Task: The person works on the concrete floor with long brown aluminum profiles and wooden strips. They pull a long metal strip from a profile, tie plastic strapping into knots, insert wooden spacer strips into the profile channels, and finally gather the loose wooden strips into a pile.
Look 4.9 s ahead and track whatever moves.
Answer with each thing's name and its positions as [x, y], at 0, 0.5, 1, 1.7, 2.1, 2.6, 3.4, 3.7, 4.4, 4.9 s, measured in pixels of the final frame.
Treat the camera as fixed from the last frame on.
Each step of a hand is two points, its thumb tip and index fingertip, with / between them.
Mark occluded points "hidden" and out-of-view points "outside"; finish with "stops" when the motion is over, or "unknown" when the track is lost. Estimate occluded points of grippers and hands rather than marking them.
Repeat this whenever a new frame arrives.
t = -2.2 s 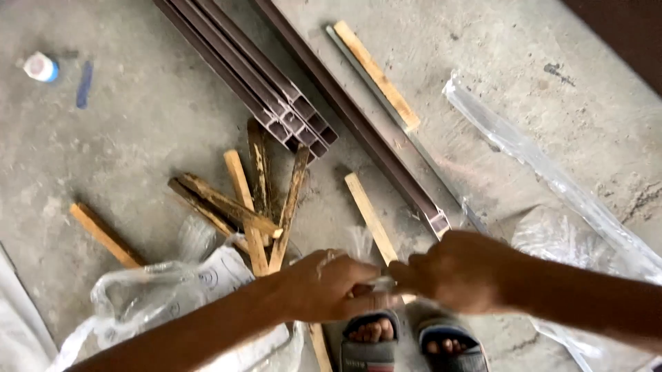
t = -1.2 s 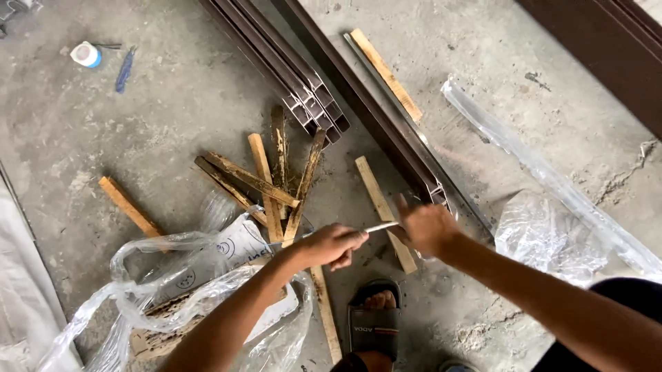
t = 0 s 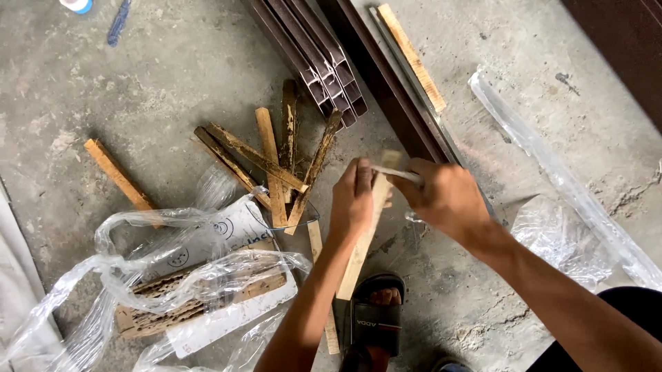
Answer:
twisted clear plastic strip: [396, 174] [376, 304] [343, 302] [328, 314] [303, 248] [271, 241] [295, 231] [307, 269] [388, 276] [353, 269]
pale wooden strip: [367, 227] [347, 213] stops
pale wooden strip: [322, 279] [322, 279] [322, 279] [323, 309] stops
dark stained wooden strip: [289, 132] [289, 132] [289, 132] [289, 132] [289, 132] [282, 143] [279, 197] [307, 246] [364, 286] [345, 282]
weathered brown wooden strip: [258, 158] [258, 158] [258, 158] [258, 158] [258, 158] [258, 158] [260, 142] [265, 145] stops
left hand: [365, 167]/[379, 172] [367, 301]/[368, 317] [339, 318]/[328, 332] [314, 336]/[319, 331] [297, 275]/[296, 283] [277, 254]/[282, 257] [268, 254]/[270, 244] [275, 286]/[278, 265] [337, 269]/[361, 260] [312, 262]/[340, 255]
right hand: [394, 180]/[397, 170] [379, 300]/[378, 299] [351, 292]/[327, 267] [346, 294]/[319, 284] [310, 229]/[305, 218] [271, 220]/[290, 208] [288, 203]/[287, 182] [326, 237]/[315, 212] [392, 293]/[397, 283] [381, 296]/[378, 282]

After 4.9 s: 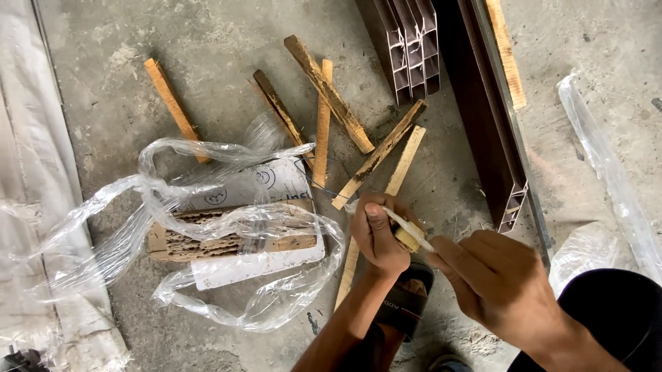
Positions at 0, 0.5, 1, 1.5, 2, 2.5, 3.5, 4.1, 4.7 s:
twisted clear plastic strip: [409, 228] [417, 221] [446, 200] [468, 177] [484, 208] [627, 228] [595, 205] [562, 207] [586, 203]
dark stained wooden strip: [408, 236] [420, 226] [448, 200] [457, 180] [534, 265] [584, 329] [590, 330] [567, 324] [586, 304]
long brown aluminum profile: [481, 112] [481, 112] [481, 112] [481, 112] [481, 112] [509, 32] outside outside outside
left hand: [369, 210]/[395, 212] [389, 229]/[402, 213] [433, 214]/[424, 204] [452, 213]/[444, 199] [491, 128]/[491, 117] [504, 103]/[510, 106] [510, 113]/[533, 115] [501, 124]/[540, 139] [498, 95]/[534, 108]
right hand: [433, 261]/[434, 247] [441, 228]/[430, 206] [416, 205]/[432, 183] [456, 193]/[461, 167] [493, 214]/[502, 192] [647, 255]/[582, 244] [616, 203]/[585, 176] [600, 234]/[561, 232] [630, 262]/[596, 221]

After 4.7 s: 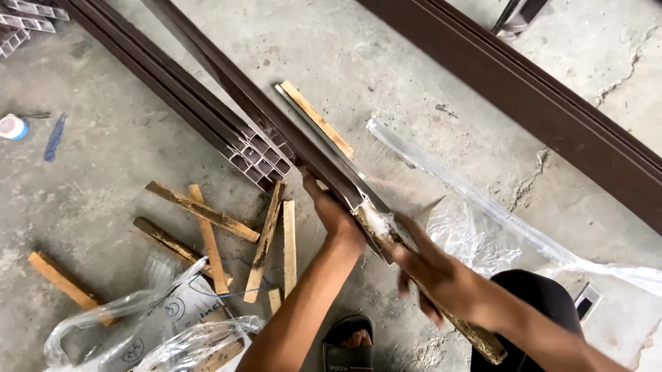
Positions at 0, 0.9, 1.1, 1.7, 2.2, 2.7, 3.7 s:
dark stained wooden strip: [432, 286] [380, 213] hidden hidden hidden hidden hidden
long brown aluminum profile: [264, 114] [290, 119] [263, 96] [244, 61] [241, 80] [243, 75] [267, 112]
left hand: [304, 176]/[343, 170] [316, 172]/[354, 168] [309, 168]/[359, 160] [293, 118]/[325, 115] [299, 142]/[336, 113] [311, 173]/[331, 146] [365, 196]/[328, 190]
right hand: [406, 247]/[399, 227] [353, 223]/[379, 186] [317, 201]/[343, 155] [267, 115]/[307, 93] [318, 187]/[328, 109] [292, 192]/[306, 126] [407, 234]/[418, 223]

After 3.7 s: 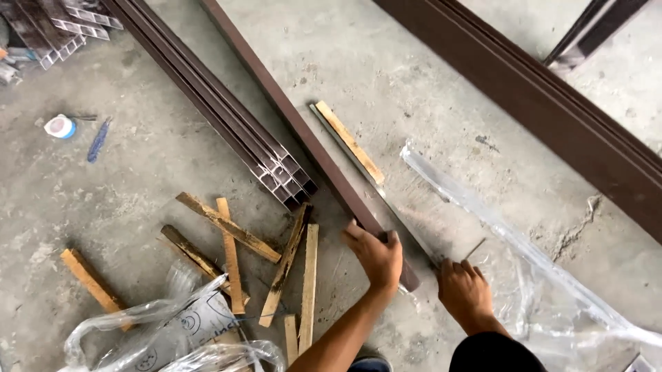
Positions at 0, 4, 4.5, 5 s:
dark stained wooden strip: hidden [285, 131] [293, 139] [299, 152]
long brown aluminum profile: [305, 139] [206, 56] [227, 64] [234, 69]
long metal rod: [388, 202] hidden hidden [385, 287]
left hand: [396, 231]/[358, 221] [267, 140]/[302, 136] [289, 141]/[309, 141] [290, 161]/[313, 161]

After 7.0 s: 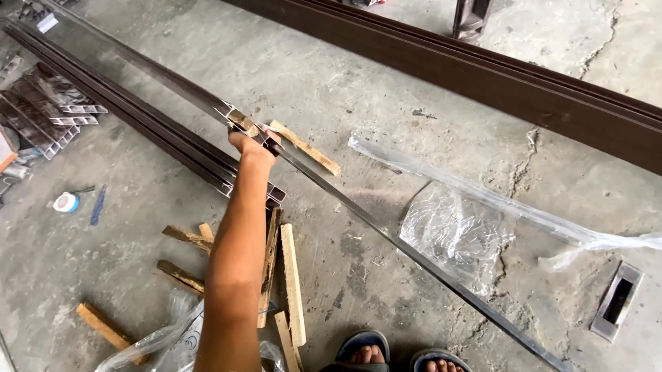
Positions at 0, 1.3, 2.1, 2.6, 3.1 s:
dark stained wooden strip: [242, 122] [240, 133] [273, 180] [308, 202] [294, 197]
long brown aluminum profile: [160, 74] [162, 90] [187, 119] [201, 127] [187, 123]
long metal rod: hidden hidden hidden [353, 246] [315, 223]
left hand: [232, 123]/[250, 123] [221, 134]/[245, 128] [271, 188]/[289, 187] [286, 208]/[315, 207] [270, 201]/[297, 196]

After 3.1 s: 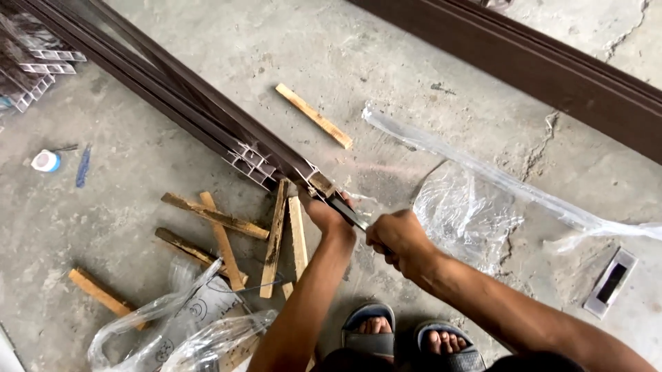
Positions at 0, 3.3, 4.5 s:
long brown aluminum profile: [207, 95] [191, 99] [262, 126]
long metal rod: [352, 217] [447, 280] [465, 288]
left hand: [296, 188]/[324, 183] [306, 188]/[335, 190] [363, 229]/[401, 233]
right hand: [374, 230]/[372, 240] [589, 350]/[594, 358] [506, 313]/[512, 334]

